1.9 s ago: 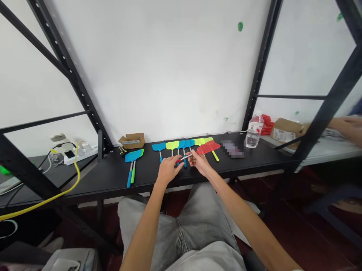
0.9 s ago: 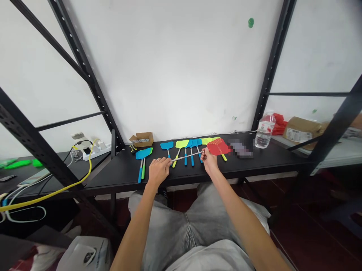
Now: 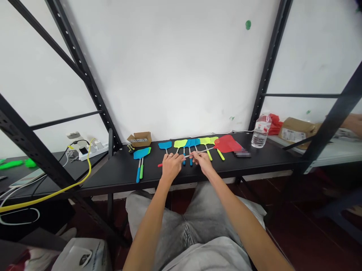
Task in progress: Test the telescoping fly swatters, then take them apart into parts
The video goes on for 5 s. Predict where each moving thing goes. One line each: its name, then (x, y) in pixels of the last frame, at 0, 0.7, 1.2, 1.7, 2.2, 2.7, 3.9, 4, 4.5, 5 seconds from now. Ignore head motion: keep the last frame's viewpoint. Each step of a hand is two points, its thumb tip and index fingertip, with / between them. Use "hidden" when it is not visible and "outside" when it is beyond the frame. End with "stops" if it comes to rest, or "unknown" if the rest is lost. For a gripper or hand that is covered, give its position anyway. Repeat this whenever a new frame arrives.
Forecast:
red telescoping fly swatter: (201, 152) (194, 153) (196, 154) (190, 155) (201, 152) (203, 152) (208, 152) (211, 151) (214, 147) (218, 145)
left hand: (184, 159)/(184, 158) (173, 160)/(174, 159) (185, 160)/(183, 161) (167, 163)/(166, 162) (177, 161)/(177, 158) (174, 161)/(174, 159) (163, 157)/(164, 156) (165, 157)/(163, 159) (172, 161)/(170, 162) (183, 162)/(182, 158)
right hand: (193, 151)/(190, 155) (195, 150)/(192, 154) (193, 152)/(192, 157) (208, 145)/(204, 150) (195, 150)/(191, 155) (201, 148)/(198, 152) (218, 147)/(211, 151) (215, 147)/(209, 152) (201, 149)/(196, 153) (190, 155)/(185, 158)

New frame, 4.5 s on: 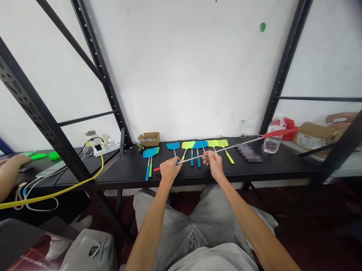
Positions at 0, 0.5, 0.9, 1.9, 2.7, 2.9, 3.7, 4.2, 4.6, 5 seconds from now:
red telescoping fly swatter: (223, 149) (228, 147) (230, 147) (216, 151) (208, 153) (205, 153) (209, 149) (206, 138) (194, 129) (185, 140)
left hand: (181, 161)/(178, 162) (191, 162)/(190, 159) (193, 162)/(194, 157) (194, 161)/(192, 161) (188, 163)/(187, 166) (189, 163)/(188, 164) (186, 164)/(186, 163) (185, 162)/(184, 168) (191, 160)/(191, 166) (188, 159)/(188, 166)
right hand: (210, 151)/(205, 155) (199, 156)/(194, 159) (194, 161)/(192, 165) (207, 151)/(202, 152) (208, 150)/(204, 153) (205, 152)/(201, 155) (201, 152)/(198, 154) (220, 120)/(210, 127) (196, 109)/(192, 121) (182, 129)/(185, 141)

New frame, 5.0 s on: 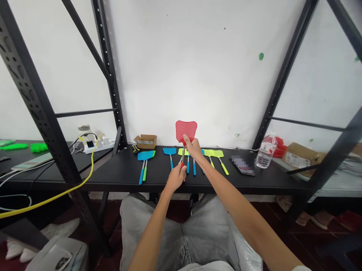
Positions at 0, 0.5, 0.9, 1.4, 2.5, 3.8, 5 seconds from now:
red telescoping fly swatter: (184, 147) (185, 148) (186, 148) (164, 155) (166, 160) stops
blue telescoping fly swatter: (144, 164) (144, 164) (144, 164) (144, 164) (144, 164) (166, 150) (207, 168)
left hand: (186, 166)/(185, 173) (186, 166)/(185, 173) (182, 166)/(184, 166) (164, 166)/(163, 158) (174, 169)/(173, 168) (162, 159)/(161, 158) (205, 174)/(205, 183)
right hand: (184, 136)/(185, 148) (185, 140)/(180, 148) (184, 164)/(182, 162) (196, 169)/(193, 173) (197, 169)/(194, 173) (199, 166)/(195, 169) (209, 161)/(206, 166)

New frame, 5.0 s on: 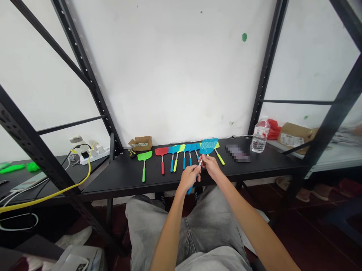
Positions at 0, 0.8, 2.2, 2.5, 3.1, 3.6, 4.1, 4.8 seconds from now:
blue telescoping fly swatter: (201, 161) (202, 178) (213, 159) (203, 159) (213, 155) (200, 164) (197, 160) (201, 161)
left hand: (200, 167)/(201, 176) (202, 193)/(202, 204) (195, 183)/(195, 195) (182, 178)/(183, 185) (184, 177)/(186, 175) (162, 171)/(171, 172) (157, 172)/(165, 171) (162, 172)/(168, 171)
right hand: (203, 154)/(200, 159) (205, 152)/(202, 158) (221, 145)/(221, 149) (212, 148)/(209, 153) (209, 151)/(205, 155) (195, 160)/(190, 165) (208, 150)/(205, 156) (215, 150)/(211, 157)

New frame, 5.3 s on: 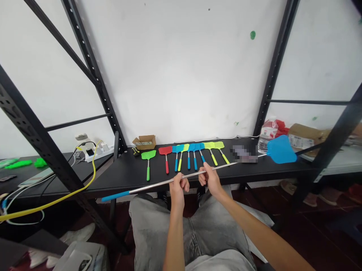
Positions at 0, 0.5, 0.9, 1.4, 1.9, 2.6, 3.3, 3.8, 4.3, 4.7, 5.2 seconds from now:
blue telescoping fly swatter: (204, 172) (200, 169) (189, 170) (190, 172) (183, 170) (175, 175) (183, 181) (192, 181) (191, 179) (196, 174) (206, 170)
left hand: (181, 172)/(181, 186) (175, 171)/(173, 184) (168, 171)/(167, 185) (159, 175)/(160, 185) (159, 174)/(161, 176) (152, 181)/(154, 179) (128, 193)/(133, 196) (120, 199)/(122, 207) (128, 192)/(130, 203) (138, 186)/(141, 196) (136, 187)/(139, 192)
right hand: (204, 163)/(204, 179) (208, 157)/(211, 171) (217, 152)/(220, 166) (253, 146)/(242, 157) (243, 148)/(236, 155) (230, 149)/(226, 157) (251, 143)/(240, 144) (271, 141)/(257, 140) (257, 142)/(246, 141) (256, 143)/(245, 141) (266, 139)/(253, 138)

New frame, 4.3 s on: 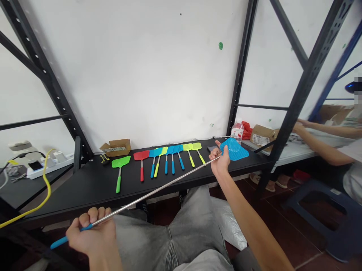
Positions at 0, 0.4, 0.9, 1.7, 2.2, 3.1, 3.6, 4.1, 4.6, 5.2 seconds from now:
blue telescoping fly swatter: (164, 187) (170, 181) (179, 176) (189, 178) (187, 172) (210, 166) (206, 165) (206, 165) (197, 169) (174, 162)
left hand: (84, 215)/(87, 228) (99, 205)/(103, 217) (97, 206)/(101, 212) (110, 202)/(117, 209) (133, 190)/(141, 200) (164, 190)/(168, 194) (169, 187)/(173, 190) (168, 185)/(172, 188) (173, 183)/(179, 186) (168, 181)/(173, 182)
right hand: (226, 144)/(217, 143) (225, 144)/(217, 143) (233, 141)/(222, 140) (243, 139)/(232, 139) (217, 144)/(209, 144) (235, 139)/(228, 140) (219, 143)/(211, 145) (218, 144)/(208, 146) (199, 154)/(190, 156) (163, 176)/(162, 175)

